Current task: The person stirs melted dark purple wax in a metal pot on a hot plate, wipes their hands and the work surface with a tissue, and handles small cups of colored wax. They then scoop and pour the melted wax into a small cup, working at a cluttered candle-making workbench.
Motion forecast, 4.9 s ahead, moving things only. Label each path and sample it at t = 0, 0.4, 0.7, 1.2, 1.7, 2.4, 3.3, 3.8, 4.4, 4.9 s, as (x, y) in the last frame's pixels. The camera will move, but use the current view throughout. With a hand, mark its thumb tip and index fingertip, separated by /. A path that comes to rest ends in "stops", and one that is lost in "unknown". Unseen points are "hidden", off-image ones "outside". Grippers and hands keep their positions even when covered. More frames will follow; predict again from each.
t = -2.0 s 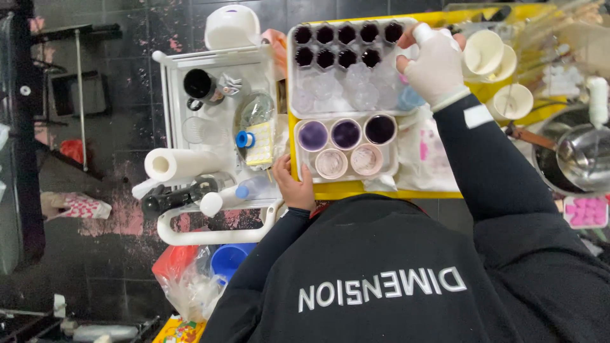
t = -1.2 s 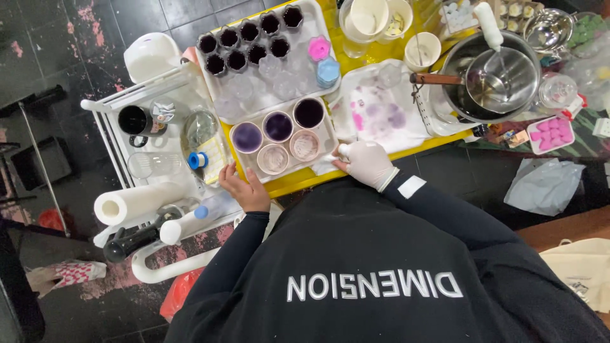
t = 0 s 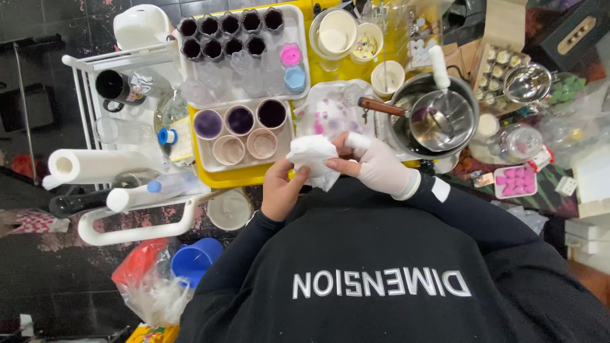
white tissue: (314, 158) (354, 154) (471, 134) (478, 140) (466, 142) (431, 157) (412, 161) (415, 160) (318, 137) (320, 152)
clear plastic candle mold: (332, 94) (332, 94) (332, 94) (312, 100) (316, 150) (312, 149) (312, 149) (312, 149) hidden hidden
clear plastic candle mold: (273, 82) (273, 82) (273, 82) (273, 82) (273, 82) (273, 82) (268, 77) (262, 84) (308, 133) (308, 147)
left hand: (307, 168)/(309, 155) (344, 168)/(348, 169) (316, 146)/(308, 137) (339, 116)/(330, 90) (325, 160)/(312, 139) (260, 79)/(262, 62) (264, 79)/(274, 76) (256, 100)/(262, 75) (321, 145)/(318, 115) (310, 151)/(319, 126)
right hand: (332, 164)/(333, 158) (375, 170)/(393, 155) (484, 120)/(494, 122) (481, 147)/(491, 135) (465, 149)/(485, 135) (432, 161)/(448, 147) (414, 162)/(428, 150) (418, 159)/(434, 147) (332, 143)/(323, 139) (322, 159)/(318, 150)

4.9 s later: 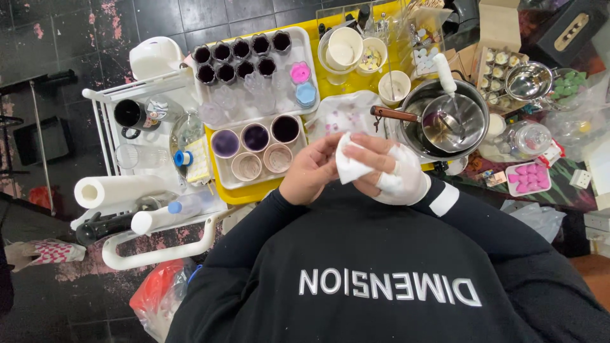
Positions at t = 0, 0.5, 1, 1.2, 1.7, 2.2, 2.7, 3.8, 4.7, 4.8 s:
white tissue: (351, 160) (325, 171) (309, 145) (303, 162) (310, 145) (326, 153) (348, 162) (446, 178) (428, 177) (427, 177)
clear plastic candle mold: (335, 155) (310, 147) (288, 153) (281, 155) (272, 154) (297, 174) (340, 180) (371, 152) (370, 146) (370, 146)
left hand: (339, 159)/(344, 135) (302, 145)/(323, 127) (282, 134)/(312, 121) (275, 130)/(307, 124) (303, 162)/(293, 126) (321, 192)/(314, 146) (360, 188)/(343, 159) (368, 161)/(364, 137) (285, 67)/(283, 68) (286, 66)/(283, 68)
right hand: (354, 167)/(351, 160) (332, 180)/(327, 162) (312, 167)/(306, 143) (309, 178)/(302, 165) (309, 164)/(305, 146) (334, 167)/(320, 151) (368, 152)/(344, 161) (444, 177)/(445, 165) (430, 176)/(432, 167) (430, 176)/(432, 167)

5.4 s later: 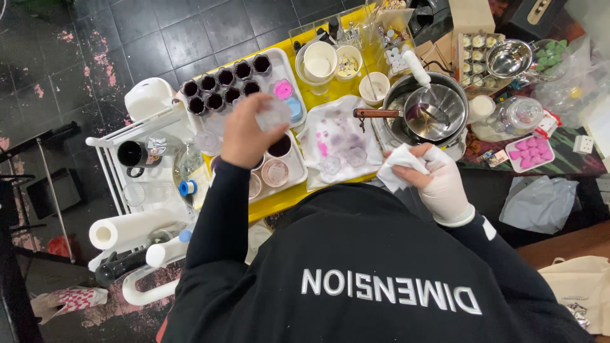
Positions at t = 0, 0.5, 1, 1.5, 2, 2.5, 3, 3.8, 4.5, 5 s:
white tissue: (399, 168) (337, 170) (353, 186) (336, 129) (331, 170) (327, 159) (320, 178) (328, 167) (336, 143) (345, 165)
clear plastic candle mold: (273, 115) (324, 165) (335, 183) (325, 145) (313, 147) (311, 144) (307, 149) (317, 144) (312, 158) (321, 169)
left hand: (285, 127)/(270, 98) (335, 176)/(335, 148) (337, 196)/(352, 166) (309, 133)/(330, 111) (271, 132)/(316, 125) (294, 131)/(318, 119) (288, 135)/(319, 115) (287, 137)/(328, 123) (337, 161)/(322, 119) (346, 171)/(335, 146)
right hand: (401, 167)/(403, 157) (353, 180)/(338, 176) (376, 191)/(358, 195) (351, 149)/(335, 132) (345, 179)/(332, 174) (338, 172)/(323, 166) (336, 188)/(319, 187) (345, 178)/(329, 174) (349, 163)/(342, 152) (350, 161)/(332, 148)

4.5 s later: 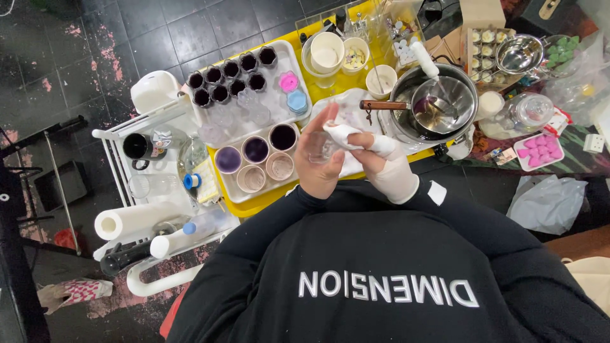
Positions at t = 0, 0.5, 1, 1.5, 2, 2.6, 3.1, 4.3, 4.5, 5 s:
white tissue: (342, 135) (351, 157) (430, 132) (426, 146) (404, 145) (393, 147) (390, 138) (367, 163) (396, 122) (365, 160)
clear plastic candle mold: (320, 148) (329, 159) (329, 130) (343, 138) (338, 135) stops
clear plastic candle mold: (259, 114) (259, 114) (259, 114) (259, 114) (259, 114) (262, 109) (280, 120) (337, 144) (334, 141) (338, 140)
left hand: (345, 152)/(329, 111) (352, 163)/(343, 137) (336, 139)/(326, 109) (331, 147)/(358, 122) (273, 120)/(250, 104) (275, 117)/(247, 101) (287, 130)/(267, 105) (325, 153)/(343, 131) (324, 150)/(342, 125) (334, 153)/(337, 122)
right hand: (356, 156)/(349, 144) (357, 153)/(338, 141) (452, 138)/(437, 114) (447, 152)/(432, 131) (425, 148)/(406, 130) (412, 151)/(395, 132) (407, 150)/(398, 133) (376, 171)/(369, 165) (404, 144)/(402, 128) (374, 172)/(362, 169)

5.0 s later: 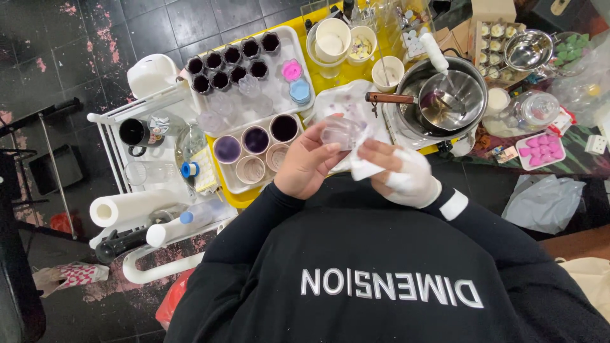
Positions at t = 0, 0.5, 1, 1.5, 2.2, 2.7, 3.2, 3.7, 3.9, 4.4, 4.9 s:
white tissue: (367, 156) (363, 130) (343, 155) (335, 158) (340, 136) (464, 122) (466, 130) (430, 129) (415, 132) (410, 133) (371, 126)
clear plastic candle mold: (341, 134) (357, 148) (339, 128) (331, 125) (319, 122) (350, 111) (365, 116) (361, 120) (361, 120) (361, 120) hidden
clear plastic candle mold: (249, 86) (249, 86) (249, 86) (249, 86) (249, 86) (249, 86) (249, 86) (249, 86) (249, 86) (252, 89) (331, 124)
left hand: (336, 147)/(340, 116) (357, 166)/(359, 130) (305, 124)/(345, 107) (301, 118)/(349, 110) (287, 119)/(321, 95) (356, 123)/(343, 88) (359, 134)/(365, 106) (270, 95)/(242, 86) (266, 89)/(232, 80) (263, 92)/(233, 78) (328, 136)/(307, 104)
right hand: (377, 168)/(364, 165) (356, 165)/(358, 131) (350, 171)/(341, 158) (351, 165)/(336, 158) (352, 154)/(347, 143) (482, 144)/(490, 125) (482, 147)/(478, 129) (451, 142)/(444, 127) (433, 143)/(424, 129) (432, 144)/(428, 129) (386, 140)/(378, 134)

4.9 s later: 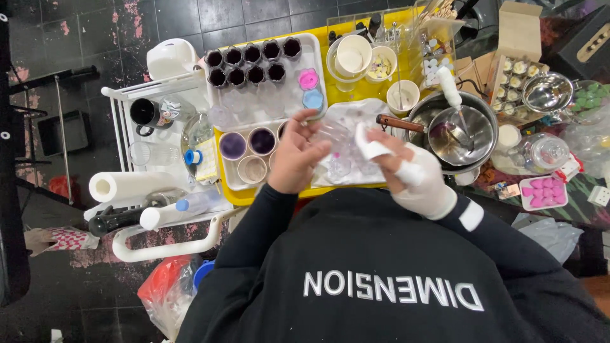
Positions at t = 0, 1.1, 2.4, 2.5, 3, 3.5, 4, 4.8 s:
white tissue: (370, 144) (393, 147) (383, 148) (384, 157) (375, 167) (378, 145) (338, 141) (400, 171)
clear plastic candle mold: (333, 135) (373, 157) (373, 169) (368, 168) (359, 171) (322, 144) (308, 140) (341, 111)
left hand: (327, 147)/(312, 112) (370, 188)/(355, 131) (391, 181)/(378, 152) (386, 179)/(374, 153) (381, 186)/(369, 153) (329, 162)/(311, 114) (326, 151)/(291, 112) (333, 122)/(359, 90)
right hand: (383, 159)/(374, 153) (398, 171)/(399, 143) (395, 154)/(377, 136) (394, 159)/(377, 149) (373, 174)/(353, 152) (388, 159)/(384, 142) (350, 158)/(345, 139) (412, 187)/(413, 166)

